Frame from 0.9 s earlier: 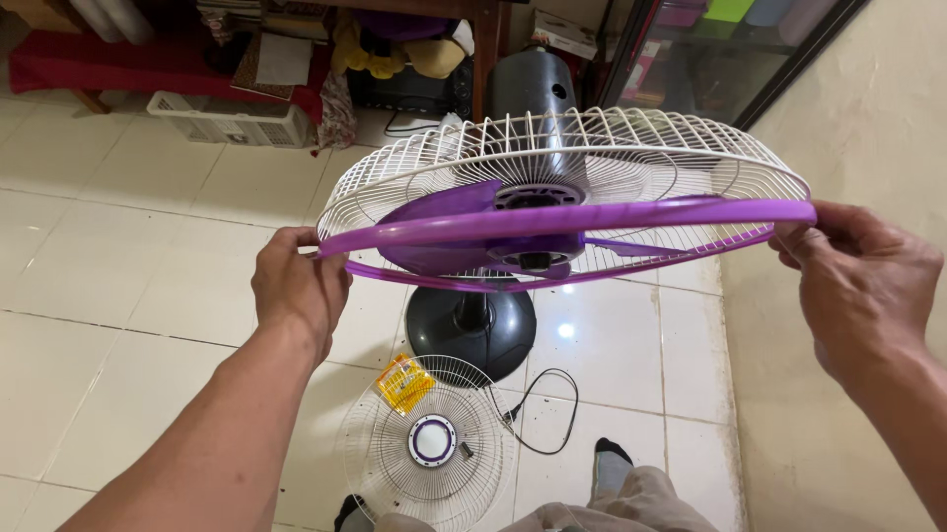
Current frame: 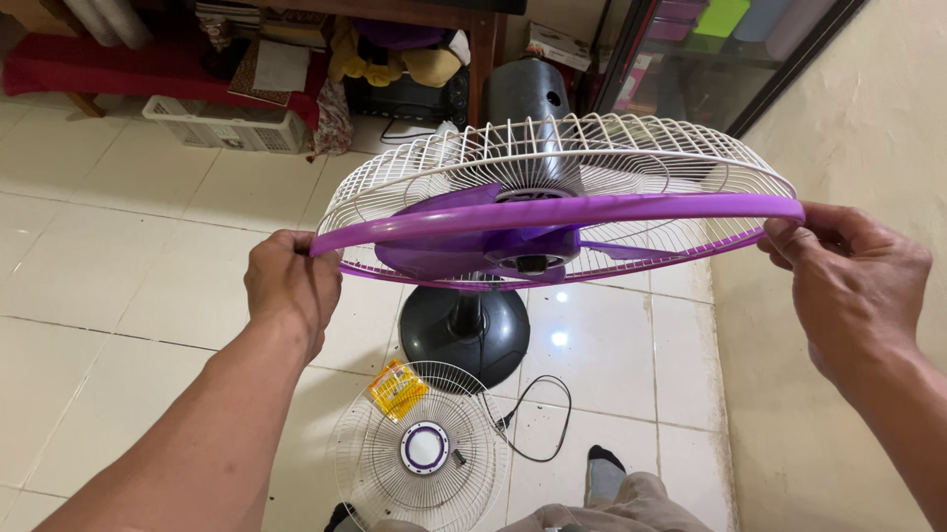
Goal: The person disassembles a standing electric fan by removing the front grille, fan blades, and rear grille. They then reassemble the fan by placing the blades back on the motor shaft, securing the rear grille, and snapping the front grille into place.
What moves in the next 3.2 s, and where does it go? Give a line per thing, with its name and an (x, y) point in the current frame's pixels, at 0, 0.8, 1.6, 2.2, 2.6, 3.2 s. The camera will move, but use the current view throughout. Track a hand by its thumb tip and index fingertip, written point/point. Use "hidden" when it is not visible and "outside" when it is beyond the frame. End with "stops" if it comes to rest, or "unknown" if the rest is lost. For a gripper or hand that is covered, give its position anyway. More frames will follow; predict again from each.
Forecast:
purple plastic fan grille ring: (559, 211) (550, 160) (594, 117) (515, 124) (524, 152) (538, 153)
left hand: (339, 243)/(330, 251) (332, 236)/(328, 252) (562, 136)/(585, 128) (284, 200)/(267, 236) (297, 215)/(309, 247) (322, 244)/(316, 266)
right hand: (777, 215)/(783, 208) (760, 197)/(770, 198) (631, 139)/(658, 107) (753, 176)/(763, 163) (748, 213)/(752, 211) (740, 210)/(734, 218)

